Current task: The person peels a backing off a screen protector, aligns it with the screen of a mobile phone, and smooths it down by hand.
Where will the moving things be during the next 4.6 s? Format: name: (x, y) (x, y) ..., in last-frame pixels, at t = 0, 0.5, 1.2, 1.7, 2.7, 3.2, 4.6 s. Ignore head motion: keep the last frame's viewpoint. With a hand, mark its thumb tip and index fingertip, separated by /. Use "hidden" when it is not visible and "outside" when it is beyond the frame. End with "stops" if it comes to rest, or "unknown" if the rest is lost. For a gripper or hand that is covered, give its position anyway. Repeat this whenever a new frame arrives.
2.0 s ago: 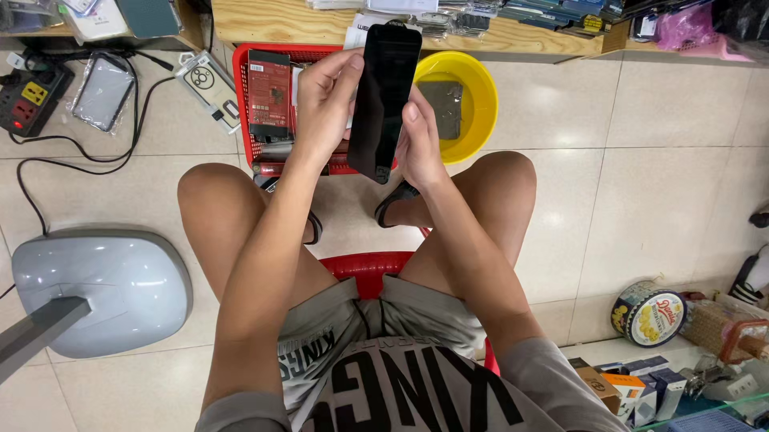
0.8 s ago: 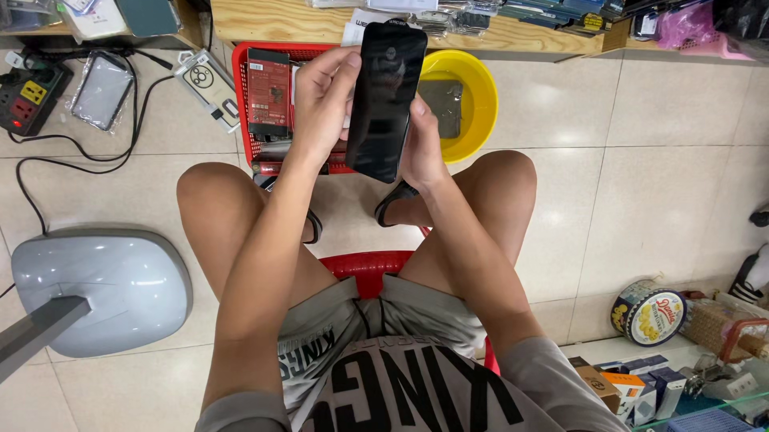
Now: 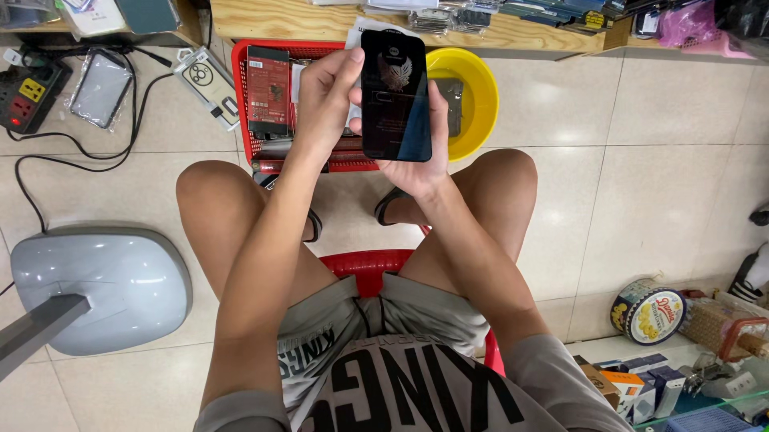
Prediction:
black screen protector with winged logo: (395, 95) (395, 93) (390, 92) (383, 94) (377, 95) (387, 79) (370, 92)
white paper sleeve: (357, 36) (351, 31) (353, 32) (353, 34) (356, 33) (345, 26) (340, 8)
left hand: (359, 52)/(358, 91) (363, 53)/(374, 43) (360, 52)/(381, 53) (357, 51)/(353, 91) (358, 50)/(370, 78) (351, 46)/(365, 73) (357, 58)/(335, 2)
right hand: (429, 85)/(367, 78) (433, 83)/(370, 73) (419, 93)/(375, 85) (401, 106)/(368, 90) (390, 118)/(363, 96) (420, 80)/(354, 80) (406, 86)/(368, 84)

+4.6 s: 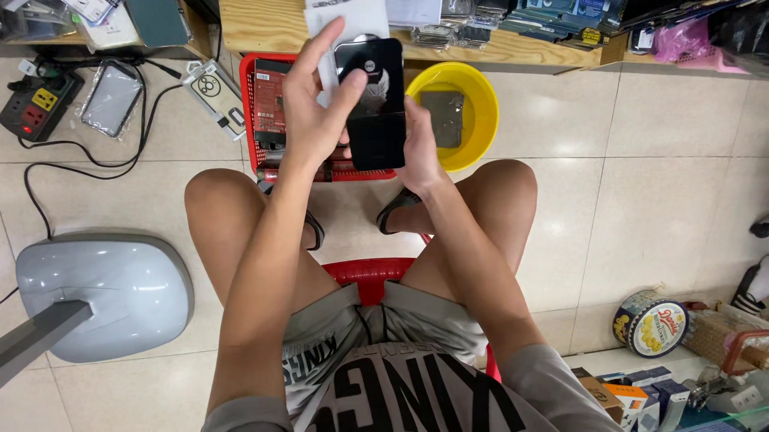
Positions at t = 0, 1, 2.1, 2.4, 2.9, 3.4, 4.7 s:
black screen protector with winged logo: (374, 104) (372, 104) (375, 113) (374, 114) (377, 112) (418, 94) (499, 67)
white paper sleeve: (346, 26) (346, 33) (404, 59) (404, 60) (408, 62) (359, 72) (395, 144)
left hand: (362, 73)/(342, 21) (337, 53)/(342, 88) (349, 58)/(355, 91) (349, 59)/(353, 90) (352, 58)/(366, 84) (346, 59)/(340, 36) (402, 107)/(405, 117)
right hand: (408, 99)/(372, 97) (401, 104)/(346, 116) (396, 127)/(362, 106) (394, 129)/(365, 102) (399, 118)/(359, 115) (463, 92)/(389, 87) (547, 75)/(474, 41)

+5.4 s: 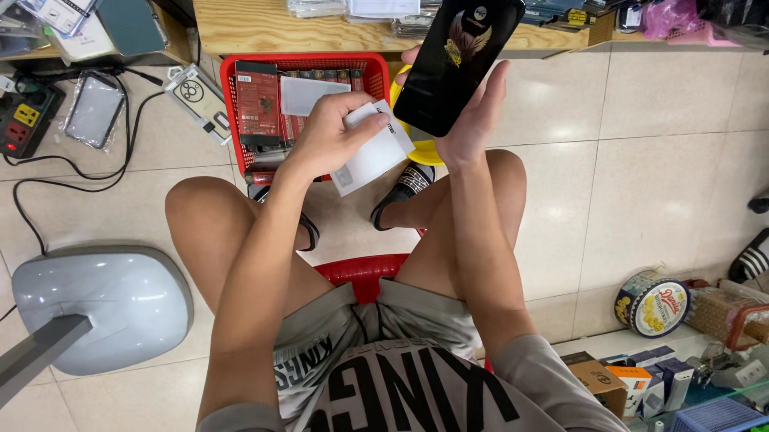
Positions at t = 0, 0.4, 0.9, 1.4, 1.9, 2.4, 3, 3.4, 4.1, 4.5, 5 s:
black screen protector with winged logo: (458, 61) (457, 62) (457, 65) (449, 65) (443, 65) (438, 66) (420, 59) (405, 75) hidden hidden hidden
white paper sleeve: (373, 148) (372, 153) (364, 162) (362, 165) (364, 162) (382, 148) (384, 129) (367, 142) (351, 140) (357, 125) (344, 93)
left hand: (386, 116)/(389, 118) (385, 117)/(381, 134) (388, 126)/(376, 146) (388, 131)/(356, 145) (389, 131)/(375, 147) (390, 115)/(374, 134) (381, 105)/(377, 119) (376, 102)/(357, 124) (360, 83)/(365, 82) (368, 93)/(361, 60) (341, 70)/(331, 61)
right hand: (504, 66)/(424, 45) (501, 68)/(416, 52) (505, 73)/(419, 52) (499, 71)/(410, 55) (489, 65)/(398, 62) (475, 59)/(406, 44) (466, 66)/(416, 31) (463, 60)/(438, 38) (367, 117)/(367, 97) (370, 109)/(380, 84) (367, 104)/(380, 76)

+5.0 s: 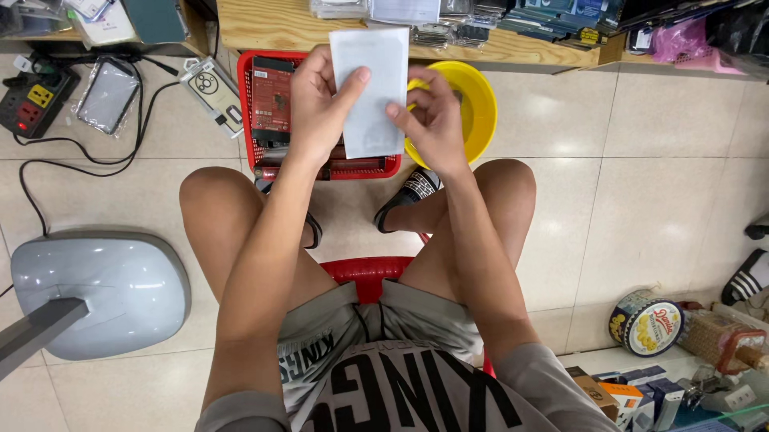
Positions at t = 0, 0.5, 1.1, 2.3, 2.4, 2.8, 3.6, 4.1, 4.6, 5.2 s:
white paper sleeve: (371, 92) (334, 67) (270, 21) (312, 114) stops
white paper sleeve: (335, 92) (335, 92) (335, 92) (335, 92) (249, 23) outside (364, 103) (348, 103) (410, 148) (420, 147)
black screen protector with winged logo: hidden hidden hidden hidden hidden hidden hidden (348, 2) (409, 64) (418, 58)
left hand: (367, 70)/(357, 61) (290, 46)/(255, 27) (391, 108)/(389, 90) (414, 132)/(411, 112) (413, 130)/(411, 112) (392, 113)/(388, 93) (376, 49)/(365, 58) (384, 64)/(386, 77) (400, 121)/(402, 99) (396, 125)/(397, 91)
right hand: (389, 105)/(402, 79) (368, 107)/(369, 125) (294, 54)/(301, 61) (346, 116)/(349, 81) (345, 118)/(353, 84) (350, 98)/(359, 93) (362, 170)/(383, 145) (365, 142)/(393, 146) (436, 55)/(438, 85) (439, 49)/(430, 59)

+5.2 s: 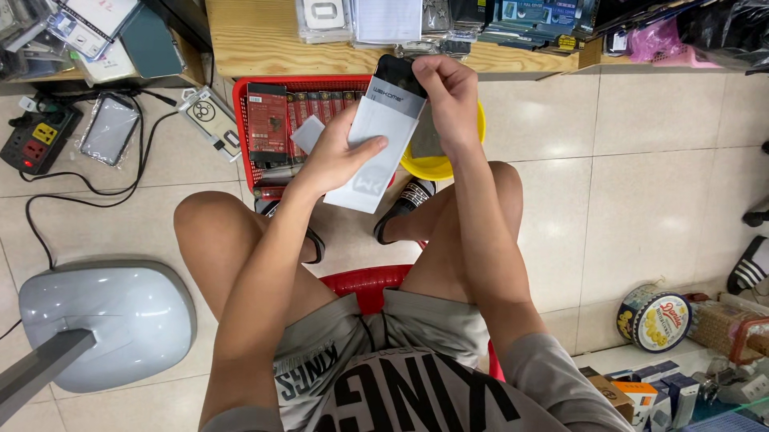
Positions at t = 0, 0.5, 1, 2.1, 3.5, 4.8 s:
white paper sleeve: (375, 146) (366, 153) (364, 165) (364, 78) (324, 63) (324, 58)
black screen protector with winged logo: (400, 74) (385, 88) (403, 97) (377, 135) (358, 103) (360, 102)
left hand: (384, 138)/(383, 106) (372, 110)/(373, 114) (376, 130)/(376, 141) (361, 115)/(373, 104) (334, 82)/(347, 72) (328, 92)/(323, 110)
right hand: (418, 65)/(412, 75) (402, 75)/(398, 85) (439, 55)/(433, 60) (395, 82)/(387, 85) (387, 104)/(382, 105) (392, 99)/(384, 103)

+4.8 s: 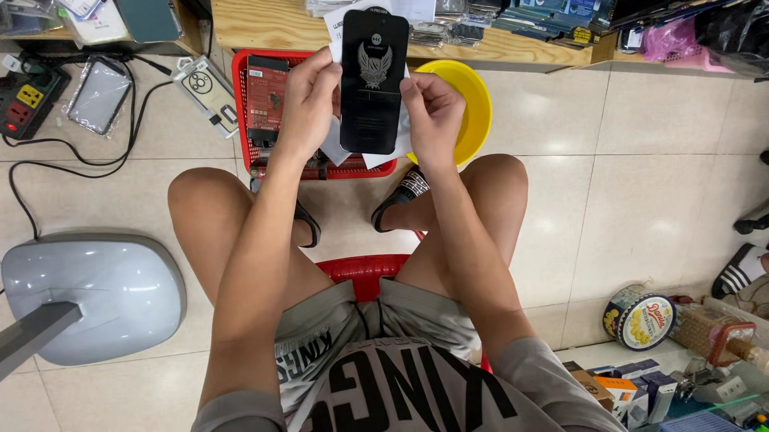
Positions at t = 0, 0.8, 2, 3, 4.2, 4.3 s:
white paper sleeve: (336, 31) (335, 72) (401, 45) (341, 31) (351, 36) (350, 36)
black screen protector with winged logo: (373, 82) (397, 73) (366, 93) (389, 90) (386, 107) (386, 108)
left hand: (339, 68)/(333, 88) (324, 53)/(266, 5) (320, 69)/(341, 100) (353, 70)/(370, 74) (361, 87)/(374, 65) (362, 89)/(375, 65)
right hand: (406, 81)/(397, 85) (431, 68)/(421, 65) (408, 85)/(390, 55) (426, 88)/(354, 87) (415, 97)/(356, 108) (414, 97)/(360, 108)

